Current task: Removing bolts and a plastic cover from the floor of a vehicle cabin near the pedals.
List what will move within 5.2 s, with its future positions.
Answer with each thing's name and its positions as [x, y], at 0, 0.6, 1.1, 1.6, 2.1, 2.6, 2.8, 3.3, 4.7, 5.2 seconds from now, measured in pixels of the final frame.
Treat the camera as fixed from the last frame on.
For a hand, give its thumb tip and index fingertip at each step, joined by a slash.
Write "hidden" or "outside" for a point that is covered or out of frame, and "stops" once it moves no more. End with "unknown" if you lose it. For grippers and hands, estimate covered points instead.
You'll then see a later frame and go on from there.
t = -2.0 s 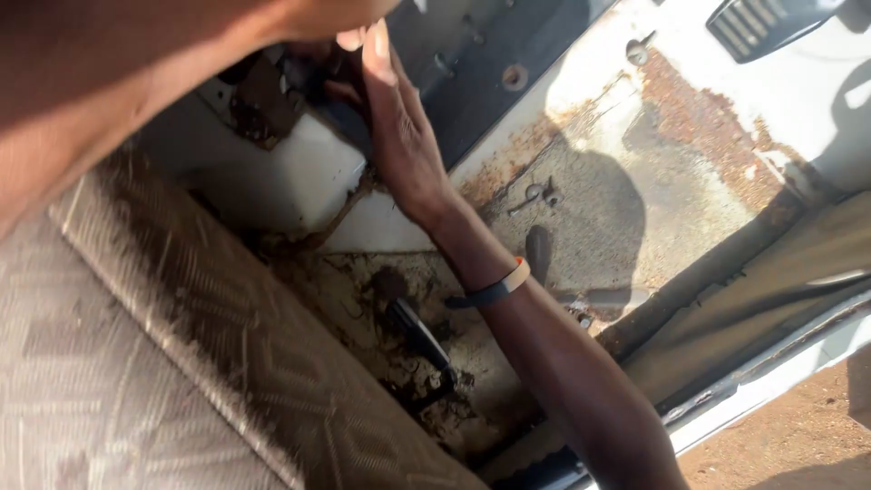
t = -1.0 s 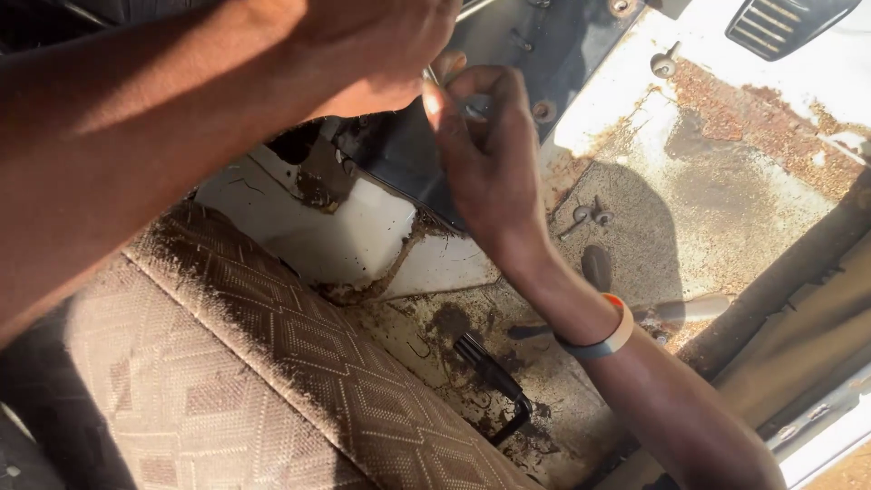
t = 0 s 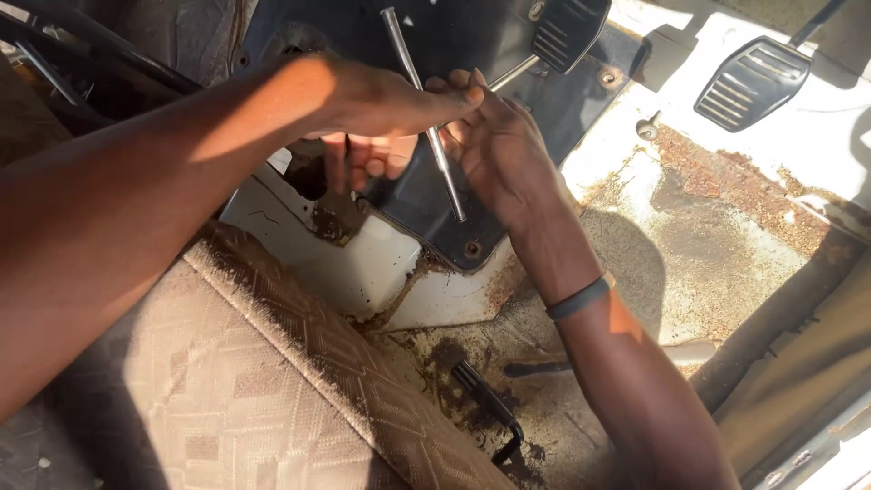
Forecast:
chrome T-handle socket wrench: [435, 132] [453, 49] [517, 66] [476, 85] [453, 147] [426, 113] [498, 78] [481, 104] [460, 180] [503, 77]
left hand: [462, 89]/[397, 164] [471, 73]/[406, 128] [463, 142]/[483, 89] [442, 122]/[438, 97] [414, 119]/[414, 99] [436, 142]/[392, 100] [452, 138]/[410, 112] [454, 135]/[393, 125] [427, 69]/[420, 31] [448, 102]/[410, 97]
right hand: [481, 86]/[453, 88] [488, 72]/[463, 76] [484, 98]/[466, 86] [483, 80]/[464, 81] [486, 98]/[467, 96] [507, 63]/[482, 64] [493, 82]/[474, 79] [506, 72]/[488, 79] [510, 65]/[488, 64] [504, 72]/[489, 77]

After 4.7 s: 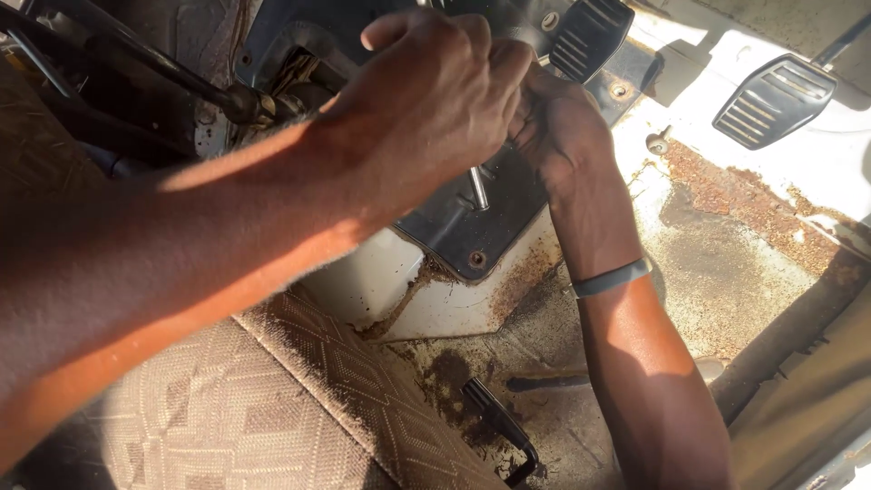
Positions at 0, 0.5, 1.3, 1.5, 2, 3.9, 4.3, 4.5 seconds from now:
chrome T-handle socket wrench: [476, 180] [526, 75] [494, 96] [499, 93] [493, 90] [514, 77] [470, 111] [480, 106]
left hand: [451, 63]/[446, 23] [472, 98]/[433, 91] [487, 150]/[428, 145] [432, 109]/[414, 104] [456, 146]/[434, 136] [478, 133]/[479, 33] [450, 153]/[418, 122] [480, 139]/[432, 106]
right hand: [530, 64]/[508, 62] [524, 71]/[508, 76] [531, 70]/[513, 72] [526, 72]/[508, 75] [516, 69]/[498, 76] [515, 96]/[496, 89] [519, 63]/[492, 73] [517, 67]/[483, 82]

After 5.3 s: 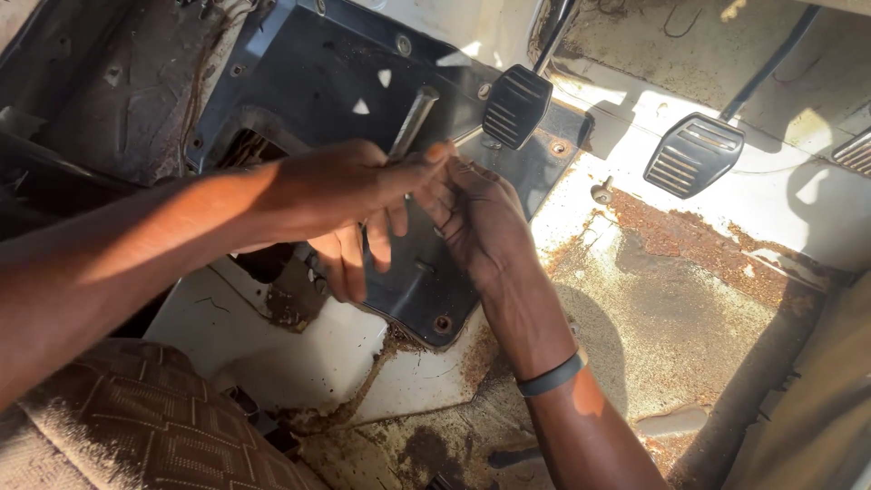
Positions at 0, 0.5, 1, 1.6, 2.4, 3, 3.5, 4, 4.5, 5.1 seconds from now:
chrome T-handle socket wrench: [406, 142] [439, 126] [410, 193] [446, 172] [390, 182] [400, 184] [393, 192] [398, 151] [408, 177] [390, 147]
left hand: [442, 188]/[373, 210] [429, 187]/[513, 127] [446, 128]/[450, 170] [372, 153]/[400, 64] [387, 188]/[370, 201] [360, 209]/[385, 181] [365, 206]/[360, 172] [403, 175]/[373, 174] [391, 200]/[349, 258] [378, 149]/[408, 147]
right hand: [460, 155]/[434, 154] [471, 164]/[451, 159] [462, 158]/[459, 159] [439, 178]/[407, 181] [426, 168]/[400, 156] [422, 162]/[402, 167] [433, 162]/[409, 161] [438, 160]/[422, 152] [449, 158]/[427, 151] [447, 161]/[422, 160]

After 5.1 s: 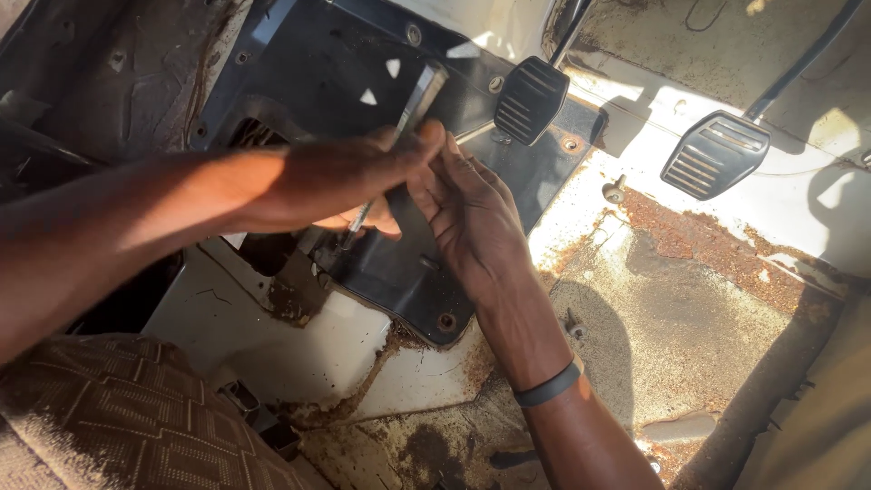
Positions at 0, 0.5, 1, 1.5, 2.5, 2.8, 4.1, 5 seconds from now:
chrome T-handle socket wrench: [403, 136] [447, 132] [417, 134] [431, 176] [465, 142] [415, 193] [416, 171] [410, 169]
left hand: [391, 138]/[422, 136] [400, 189]/[391, 219] [416, 135]/[423, 173] [383, 231]/[335, 220] [404, 220]/[403, 177] [433, 187]/[426, 127] [417, 115]/[337, 239] [449, 167]/[429, 199]
right hand: [460, 153]/[434, 151] [479, 137]/[460, 137] [464, 139]/[446, 136] [463, 149]/[433, 160] [490, 137]/[461, 143] [469, 159]/[445, 154] [462, 157]/[433, 154] [466, 155]/[456, 148]

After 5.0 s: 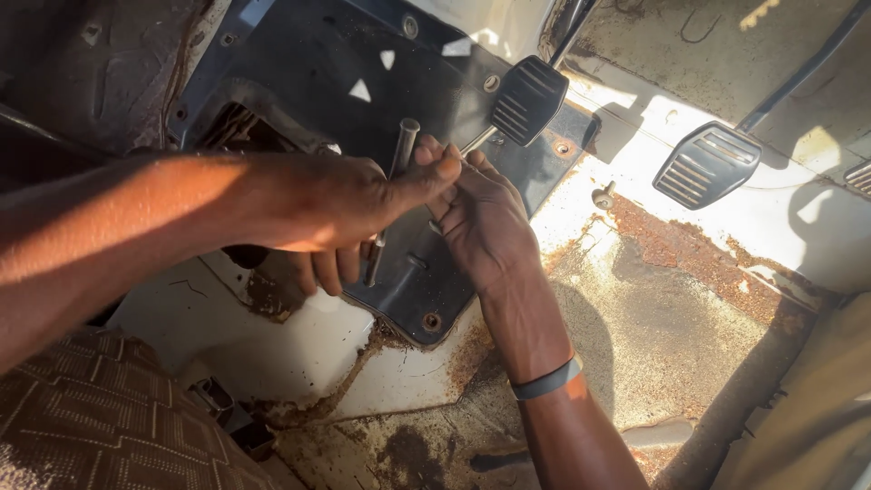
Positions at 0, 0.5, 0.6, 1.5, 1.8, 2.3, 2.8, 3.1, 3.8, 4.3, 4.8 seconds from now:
chrome T-handle socket wrench: [400, 163] [438, 117] [451, 203] [422, 216] [412, 193] [447, 145] [408, 162] [393, 167] [401, 162] [415, 166] [387, 205]
left hand: [441, 162]/[419, 195] [417, 188]/[438, 174] [456, 195]/[485, 148] [418, 188]/[417, 159] [462, 200]/[400, 209] [404, 168]/[428, 221] [437, 105]/[430, 183] [402, 97]/[350, 255] [368, 200]/[324, 199] [404, 127]/[332, 279] [290, 162]/[291, 163]
right hand: [459, 151]/[448, 144] [480, 147]/[455, 141] [492, 137]/[463, 135] [480, 137]/[454, 150] [464, 140]/[435, 142] [467, 148]/[449, 147] [454, 153]/[430, 159] [472, 158]/[429, 142] [464, 148]/[434, 149] [409, 179]/[372, 150] [374, 215]/[361, 205]

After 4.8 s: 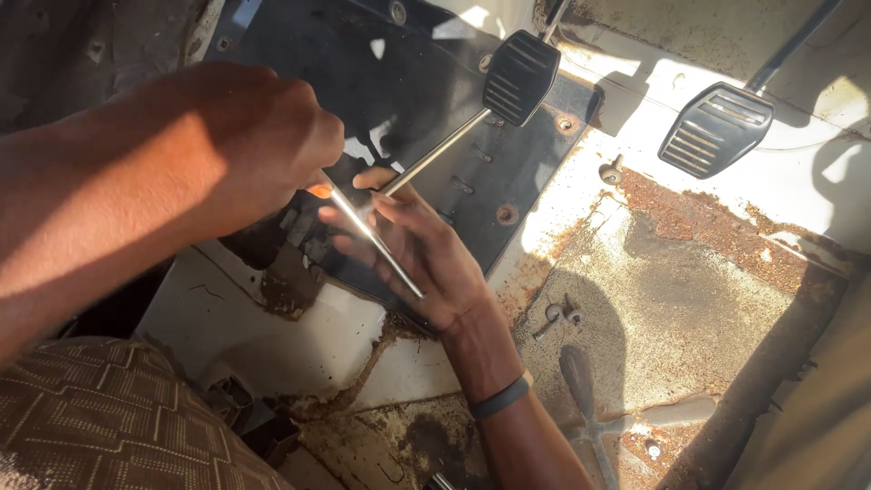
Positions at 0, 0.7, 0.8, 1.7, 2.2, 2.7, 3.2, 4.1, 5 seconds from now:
chrome T-handle socket wrench: [384, 191] [375, 168] [406, 160] [377, 179] [351, 134] [402, 186] [382, 135] [382, 174] [400, 167]
left hand: [284, 155]/[286, 156] [317, 237]/[284, 224] [320, 208]/[314, 190] [299, 150]/[343, 133] [393, 275]/[387, 249] [334, 145]/[288, 187] [371, 218]/[347, 210] [286, 186]/[273, 187] [276, 192]/[285, 168]
right hand: [370, 202]/[358, 193] [355, 172]/[350, 157] [348, 189]/[345, 181] [410, 158]/[384, 180] [384, 114]/[373, 113] [455, 137]/[422, 136] [430, 103]/[407, 107] [451, 122]/[425, 126] [467, 113]/[450, 120]

